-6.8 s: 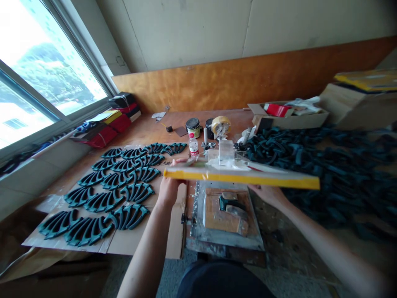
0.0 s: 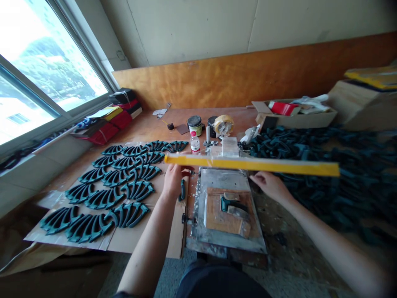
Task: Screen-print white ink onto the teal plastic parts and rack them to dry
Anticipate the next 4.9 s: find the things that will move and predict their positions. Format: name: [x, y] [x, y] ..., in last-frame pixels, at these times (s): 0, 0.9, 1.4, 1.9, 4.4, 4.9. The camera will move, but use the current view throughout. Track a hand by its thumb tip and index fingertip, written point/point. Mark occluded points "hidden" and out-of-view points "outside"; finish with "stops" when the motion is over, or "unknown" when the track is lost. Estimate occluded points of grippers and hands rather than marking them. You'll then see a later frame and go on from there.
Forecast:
green mesh printing screen frame: [236, 163] [236, 151] [236, 151] [227, 202] [238, 149] [238, 149]
teal plastic handle shell: [232, 204] [162, 197] [174, 196] stops
teal plastic handle shell: hidden [281, 186] [231, 205] hidden [159, 207] [173, 203]
left hand: [181, 154]/[189, 157] [168, 192]/[172, 203] [179, 171]/[181, 180] [187, 187]/[191, 185] [164, 203]/[168, 209] [174, 181]/[177, 188]
right hand: [250, 177]/[252, 179] [287, 184]/[279, 181] [246, 207]/[229, 201] unknown

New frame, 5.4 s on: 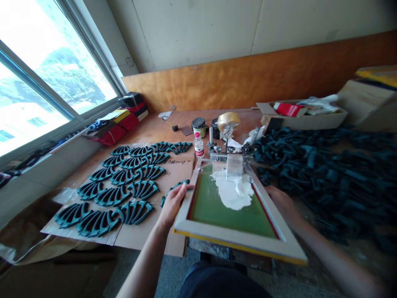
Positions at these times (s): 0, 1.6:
green mesh printing screen frame: [231, 200] [236, 166]
left hand: [187, 184]/[194, 185] [179, 154]/[191, 157]

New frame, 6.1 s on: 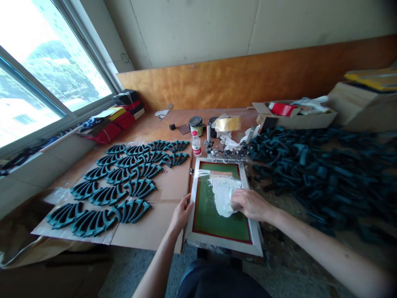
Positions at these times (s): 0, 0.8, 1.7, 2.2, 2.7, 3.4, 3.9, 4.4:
green mesh printing screen frame: [221, 202] [233, 169] [233, 147] [233, 147] [227, 201] [222, 202] [222, 202] [232, 157]
small squeegee: [234, 200] [231, 148] [231, 148] [231, 148] [231, 148] [232, 211] [229, 186] [230, 168]
teal plastic handle shell: hidden [232, 201] [179, 197] stops
teal plastic handle shell: hidden hidden [274, 187] [240, 199] hidden hidden hidden [170, 199]
left hand: [194, 202]/[191, 195] [183, 156]/[188, 160] [183, 203]/[180, 206] [180, 160]/[185, 162] [186, 193]/[190, 190] [192, 206]/[191, 198] [193, 204]/[190, 195] [177, 149]/[188, 152]
right hand: [237, 206]/[235, 211] [247, 183]/[251, 185] [277, 190]/[269, 185] [247, 198]/[238, 193] [255, 189]/[251, 186] [239, 209]/[236, 214] [228, 193]/[223, 186] [242, 190]/[247, 192]

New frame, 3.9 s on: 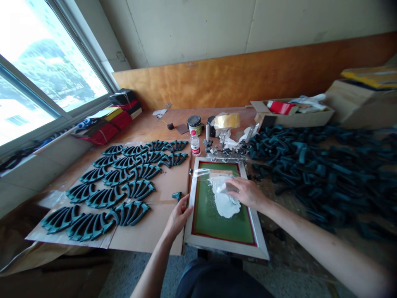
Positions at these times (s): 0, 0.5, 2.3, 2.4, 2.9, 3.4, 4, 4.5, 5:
green mesh printing screen frame: [223, 203] [233, 158] [226, 200] [225, 205] [222, 202] [222, 202] [234, 159] [231, 147] [231, 147]
small squeegee: [230, 186] [230, 168] [230, 168] [230, 168] [227, 192] [231, 211] [228, 143] stops
teal plastic handle shell: hidden hidden hidden hidden hidden hidden [230, 199] [210, 207] [162, 208]
left hand: [193, 205]/[190, 196] [176, 150]/[187, 152] [183, 188]/[191, 190] [187, 196]/[190, 192] [192, 204]/[190, 196] [193, 204]/[191, 196] [177, 153]/[188, 153] [210, 206]/[215, 214] [167, 209]/[169, 218]
right hand: [229, 193]/[223, 187] [243, 190]/[248, 192] [250, 205]/[244, 203] [256, 197]/[249, 199] [232, 196]/[230, 198] [235, 208]/[229, 210] unknown

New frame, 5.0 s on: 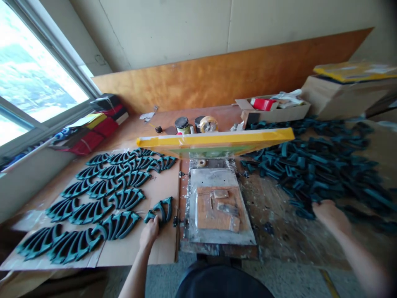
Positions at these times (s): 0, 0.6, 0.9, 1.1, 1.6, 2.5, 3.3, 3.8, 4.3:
green mesh printing screen frame: [214, 147] [215, 147] [218, 200] [210, 203] [210, 203] [219, 174] [217, 144] [217, 144] [218, 200]
small squeegee: [207, 144] [207, 144] [207, 144] [210, 178] [220, 199] [215, 151] stops
teal plastic handle shell: hidden [219, 202] hidden hidden hidden [221, 201] hidden hidden [139, 229]
teal plastic handle shell: hidden hidden hidden hidden hidden hidden [287, 195] [225, 203] hidden
left hand: [157, 217]/[160, 225] [150, 153]/[169, 159] [167, 195]/[175, 192] [182, 210]/[178, 200] [182, 210]/[180, 203] [156, 169]/[169, 168] unknown

